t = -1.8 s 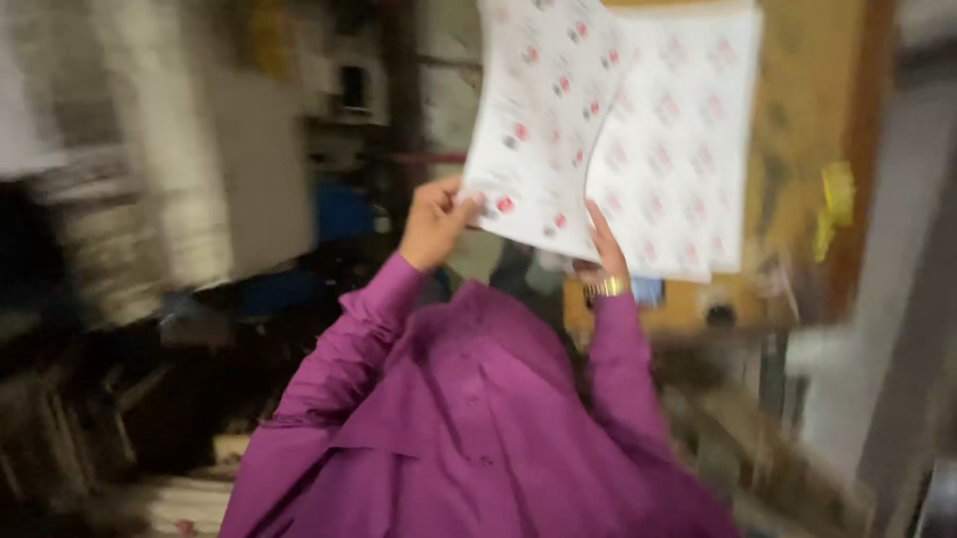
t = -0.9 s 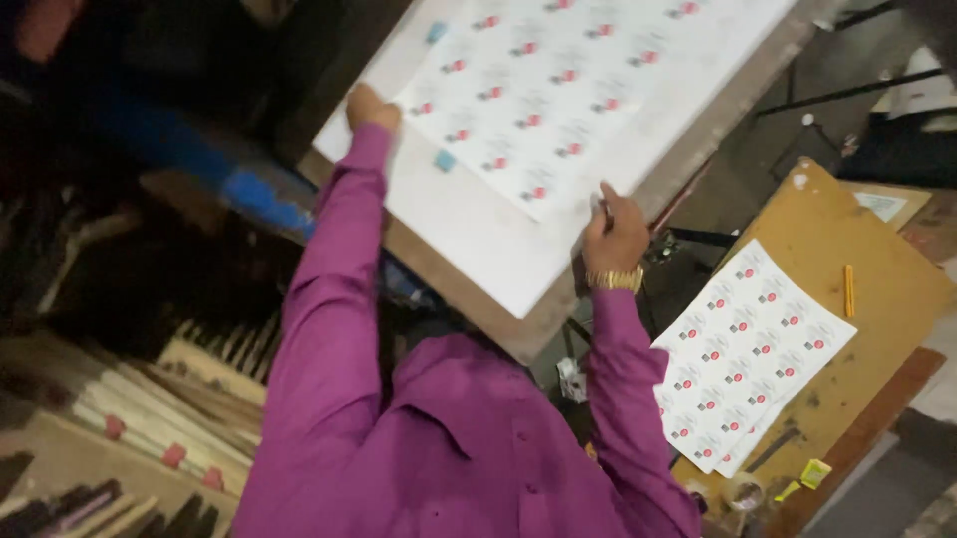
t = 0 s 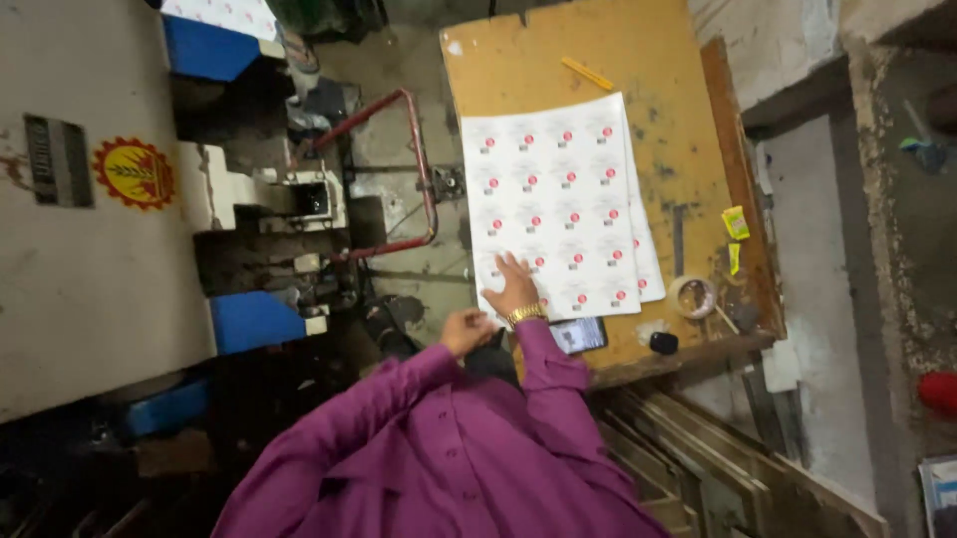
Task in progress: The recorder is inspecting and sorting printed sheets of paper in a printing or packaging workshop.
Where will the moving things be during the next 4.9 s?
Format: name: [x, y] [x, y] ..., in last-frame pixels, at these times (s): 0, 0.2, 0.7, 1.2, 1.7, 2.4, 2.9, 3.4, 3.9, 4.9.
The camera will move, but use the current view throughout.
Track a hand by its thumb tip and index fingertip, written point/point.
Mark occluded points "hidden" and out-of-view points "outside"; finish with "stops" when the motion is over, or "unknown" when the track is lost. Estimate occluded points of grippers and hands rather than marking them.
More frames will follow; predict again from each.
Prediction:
white sheet printed with red logos: [549, 206] [552, 211] [449, 194] [149, 142] outside outside outside outside hidden hidden
white sheet printed with red logos: hidden hidden [580, 198] [580, 198] [580, 198] [552, 205] [549, 206] [297, 123] [208, 159] hidden
white sheet printed with red logos: hidden hidden hidden hidden hidden hidden hidden [576, 188] [576, 188] [544, 206]
left hand: [493, 326]/[491, 320] [522, 290]/[523, 289] [394, 264]/[401, 258] [170, 248]/[173, 253] [61, 294]/[60, 292] [491, 328]/[493, 320] [492, 268]/[498, 257] [218, 277]/[238, 287] [159, 253]/[152, 259] [474, 337]/[476, 329]
right hand: [484, 296]/[498, 257] [551, 281]/[568, 258] [528, 273]/[518, 253] [313, 197]/[310, 173] [341, 229]/[321, 204] [488, 292]/[502, 254] [609, 298]/[619, 282] [418, 214]/[409, 194] [261, 224]/[256, 202] [479, 300]/[493, 260]

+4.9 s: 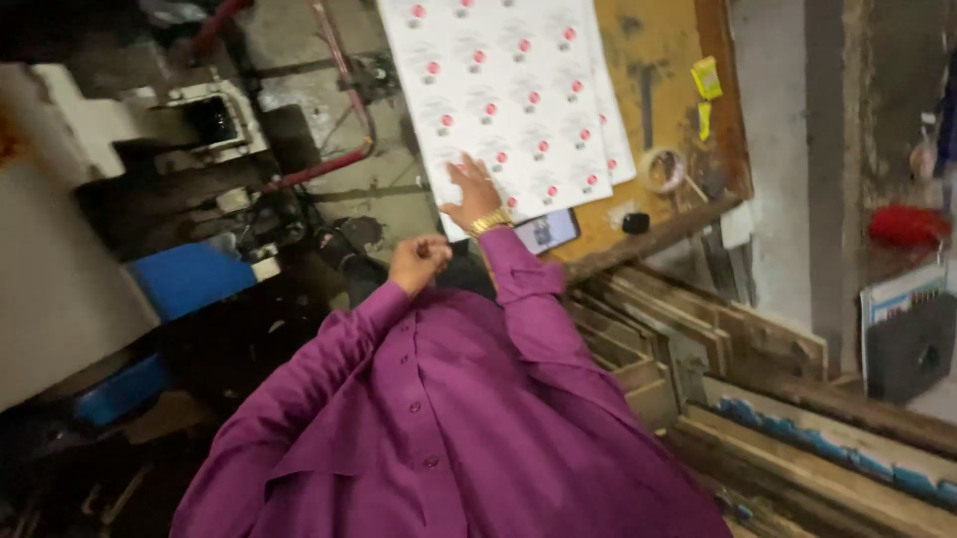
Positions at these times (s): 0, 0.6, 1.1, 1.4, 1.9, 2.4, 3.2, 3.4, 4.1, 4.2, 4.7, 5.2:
white sheet printed with red logos: [501, 90] [475, 89] outside outside outside outside outside outside hidden hidden hidden hidden
white sheet printed with red logos: hidden hidden [526, 69] [526, 69] [526, 69] [501, 113] [352, 84] [135, 74] outside outside stops
white sheet printed with red logos: hidden hidden hidden hidden hidden hidden [543, 54] [543, 54] [543, 54] [543, 54] [495, 111] [481, 110]
left hand: [446, 249]/[447, 241] [414, 193]/[419, 174] [87, 211]/[113, 220] [28, 207]/[30, 212] outside [426, 259]/[428, 249] [311, 189]/[320, 178] [126, 232]/[149, 232] outside outside [373, 255]/[375, 240] [465, 189]/[467, 187]
right hand: [445, 209]/[452, 162] [550, 195]/[546, 184] [281, 105]/[262, 74] [184, 149]/[168, 112] [358, 159]/[354, 125] [440, 203]/[447, 152] [477, 172]/[468, 141] [379, 120]/[362, 94] [145, 151]/[98, 118] [215, 146]/[174, 116] [436, 210]/[448, 157] [510, 173]/[526, 143]

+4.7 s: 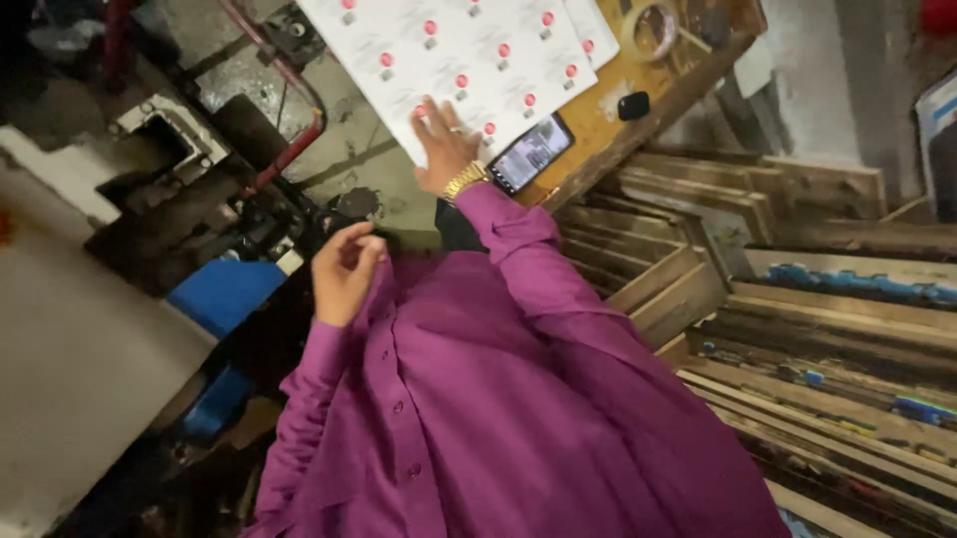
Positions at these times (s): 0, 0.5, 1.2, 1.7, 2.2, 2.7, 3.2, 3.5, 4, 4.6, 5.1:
white sheet printed with red logos: [449, 37] [433, 44] [133, 91] [44, 141] hidden hidden hidden hidden outside hidden hidden
white sheet printed with red logos: hidden hidden [425, 6] [425, 6] [425, 6] [440, 52] [429, 33] [196, 137] outside outside hidden
white sheet printed with red logos: hidden hidden hidden hidden hidden hidden hidden outside outside outside [418, 22]
left hand: [371, 244]/[368, 227] [441, 142]/[443, 139] [93, 317]/[122, 305] [74, 299]/[74, 308] outside/[10, 429] [402, 197]/[401, 187] [392, 138]/[393, 116] [178, 256]/[206, 248] [18, 300]/[31, 303] outside [397, 215]/[395, 201]
right hand: [419, 173]/[413, 113] [484, 107]/[491, 67] [275, 131]/[244, 102] [126, 221]/[80, 192] [371, 158]/[358, 99] [405, 163]/[395, 109] [541, 88]/[546, 62] [382, 120]/[363, 89] [126, 166]/[89, 133] [314, 159]/[288, 123] [398, 170]/[390, 121]

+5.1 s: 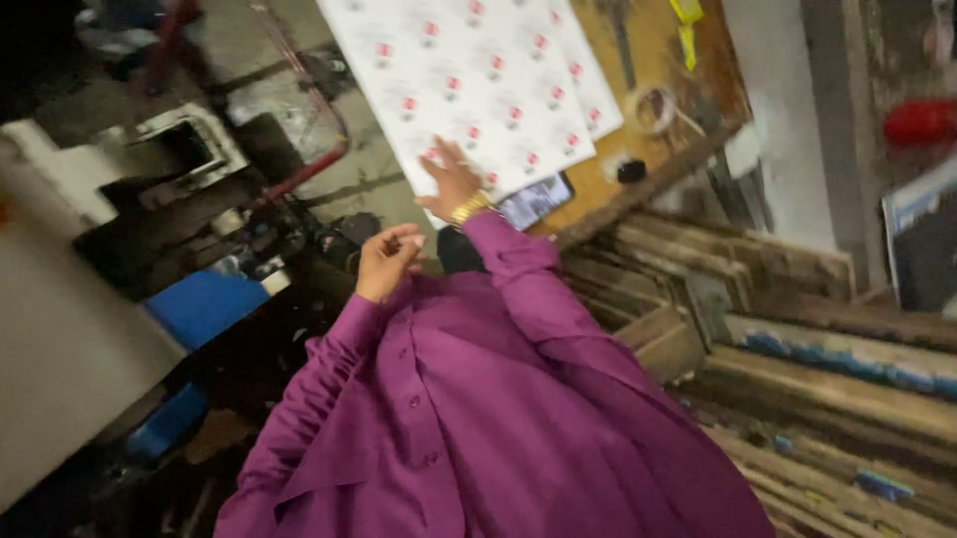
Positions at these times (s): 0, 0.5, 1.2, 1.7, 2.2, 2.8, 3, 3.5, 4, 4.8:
white sheet printed with red logos: [456, 75] [458, 76] [62, 103] [1, 188] hidden hidden hidden outside outside hidden
white sheet printed with red logos: hidden hidden [441, 64] [441, 64] [441, 64] [455, 59] [454, 68] [104, 138] outside hidden
white sheet printed with red logos: hidden hidden hidden hidden hidden hidden hidden [497, 8] [497, 8] [448, 10]
left hand: [415, 243]/[414, 230] [456, 157]/[454, 137] [81, 276]/[99, 273] [40, 330]/[38, 337] [257, 288]/[264, 275] [443, 169]/[436, 152] [435, 144]/[424, 114] [96, 295]/[126, 283] [30, 295]/[30, 300] [365, 253]/[360, 244]
right hand: [420, 201]/[420, 157] [538, 133]/[558, 102] [221, 140]/[188, 118] [134, 216]/[86, 196] [416, 200]/[429, 138] [476, 140]/[489, 105] [558, 131]/[572, 104] [309, 138]/[284, 97] [135, 198]/[100, 164] [427, 178]/[423, 119]

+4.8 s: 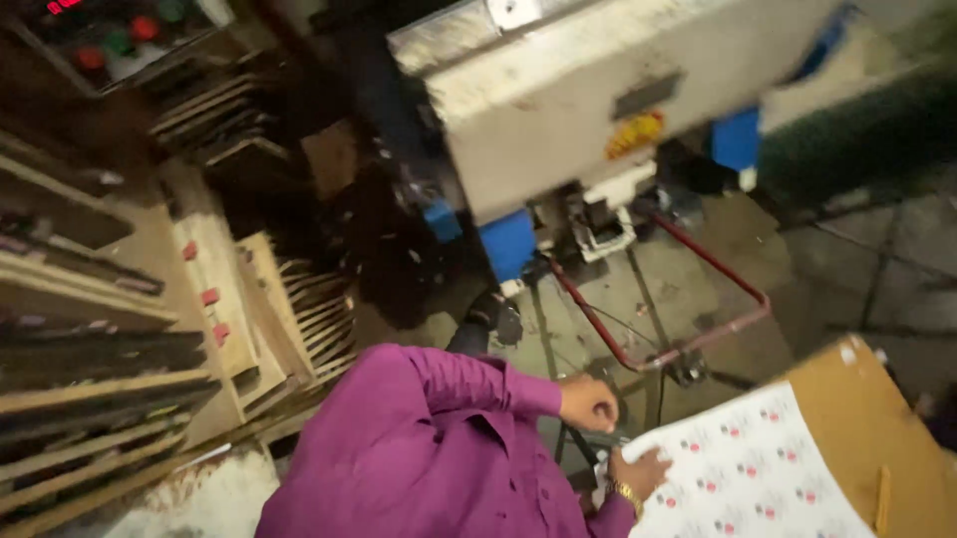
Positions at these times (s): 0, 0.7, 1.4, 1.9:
white sheet printed with red logos: [748, 478] [752, 510] [763, 200] [657, 144]
left hand: [607, 428]/[610, 420] [698, 533]/[696, 532] [612, 193]/[604, 198] [538, 126]/[523, 105]
right hand: [613, 444]/[664, 449] outside [730, 311]/[747, 298] [691, 256]/[710, 235]

